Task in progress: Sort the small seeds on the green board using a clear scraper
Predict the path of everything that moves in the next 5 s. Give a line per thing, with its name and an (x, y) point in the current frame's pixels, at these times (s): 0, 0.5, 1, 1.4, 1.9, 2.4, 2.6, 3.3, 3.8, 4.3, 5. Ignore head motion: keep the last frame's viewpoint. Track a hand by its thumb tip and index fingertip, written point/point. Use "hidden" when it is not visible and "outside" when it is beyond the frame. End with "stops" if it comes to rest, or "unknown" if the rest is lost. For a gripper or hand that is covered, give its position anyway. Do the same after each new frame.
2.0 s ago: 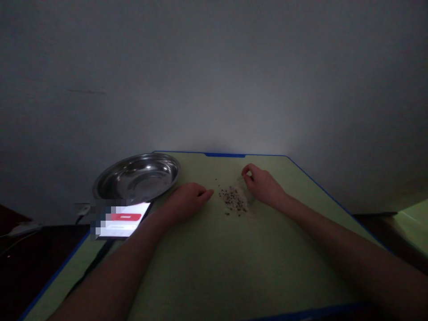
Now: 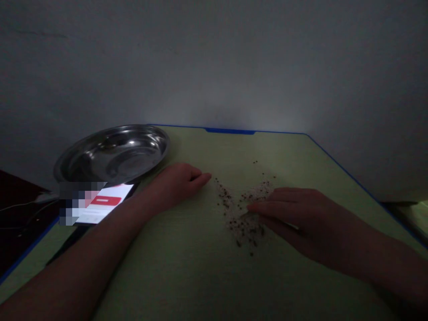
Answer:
clear plastic protractor scraper: (264, 225) (288, 236) (288, 247) (289, 255) (287, 306) (287, 259) (285, 255) outside (234, 311) (262, 276) (291, 240)
right hand: (265, 219)/(248, 218) (273, 232)/(265, 236) unknown

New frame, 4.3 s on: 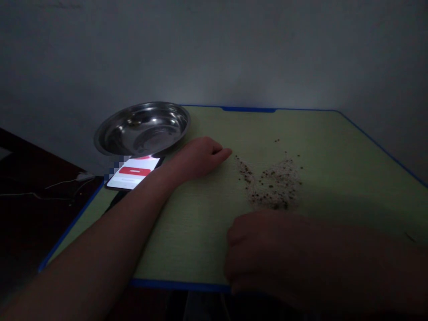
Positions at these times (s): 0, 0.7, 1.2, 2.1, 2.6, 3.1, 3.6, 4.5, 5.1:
clear plastic protractor scraper: (286, 237) (316, 210) (313, 211) (315, 218) (309, 228) (319, 233) (325, 234) (318, 267) (312, 253)
right hand: (243, 287)/(247, 300) (295, 204)/(292, 210) (290, 206)/(287, 213) (293, 211)/(294, 219) (287, 217)/(292, 225) (296, 225)/(301, 232) (300, 230)/(302, 235) (295, 257)/(301, 261) (293, 239)/(301, 245)

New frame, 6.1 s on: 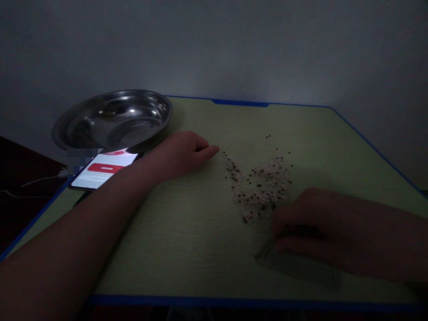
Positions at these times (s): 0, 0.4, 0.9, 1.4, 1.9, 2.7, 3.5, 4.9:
clear plastic protractor scraper: (298, 263) (300, 266) (290, 293) (284, 233) (277, 232) (256, 272) (258, 221) (283, 215)
pile of small mixed seeds: (260, 189) (260, 189) (260, 189) (259, 189) (257, 185) (258, 187) (254, 182) (256, 184)
right hand: (278, 249)/(283, 253) (279, 252)/(281, 256) (272, 285)/(275, 285) (262, 216)/(271, 225) (257, 220)/(260, 229) (239, 254)/(250, 259) (245, 208)/(251, 213) (261, 201)/(279, 211)

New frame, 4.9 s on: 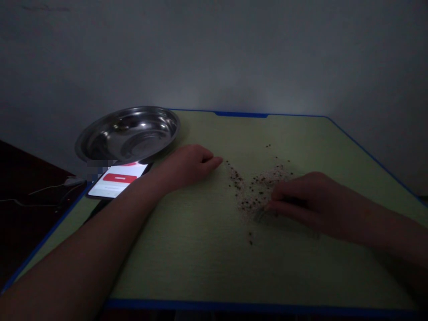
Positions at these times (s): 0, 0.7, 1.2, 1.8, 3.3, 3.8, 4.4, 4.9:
clear plastic protractor scraper: (286, 220) (283, 230) (291, 225) (304, 240) (280, 283) (279, 228) (287, 260) (288, 233)
right hand: (265, 207)/(283, 217) (262, 216)/(279, 224) (268, 210)/(287, 220) (272, 226)/(295, 235) (257, 264)/(278, 270) (260, 213)/(280, 220) (262, 244)/(284, 251) (263, 215)/(285, 224)

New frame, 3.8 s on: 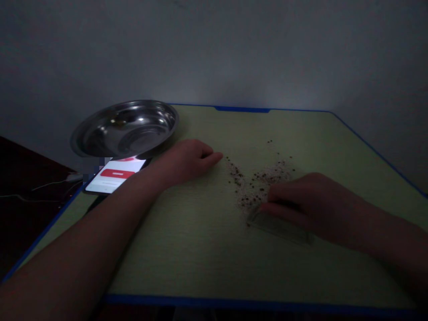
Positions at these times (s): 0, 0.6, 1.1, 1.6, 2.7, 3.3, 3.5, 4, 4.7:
clear plastic protractor scraper: (280, 224) (287, 256) (289, 229) (285, 236) (281, 258) (288, 279) (287, 289) (283, 253) (309, 205)
right hand: (260, 208)/(281, 216) (262, 240)/(285, 247) (263, 211)/(286, 220) (261, 221)/(283, 230) (256, 243)/(278, 250) (261, 268)/(280, 272) (266, 279)/(282, 284) (260, 236)/(281, 245) (279, 190)/(302, 201)

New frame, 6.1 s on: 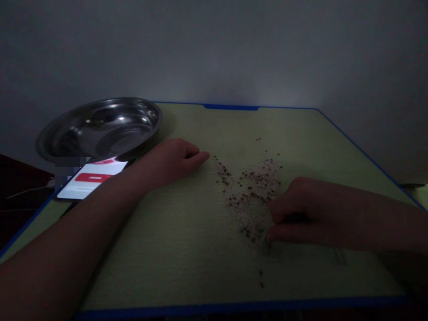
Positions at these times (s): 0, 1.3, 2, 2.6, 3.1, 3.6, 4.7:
clear plastic protractor scraper: (304, 246) (301, 285) (305, 266) (304, 289) (309, 242) (285, 259) (258, 282)
right hand: (268, 241)/(292, 247) (265, 274)/(282, 276) (268, 250)/(288, 255) (274, 278)/(291, 281) (278, 237)/(293, 242) (265, 242)/(277, 247) (243, 264)/(262, 279)

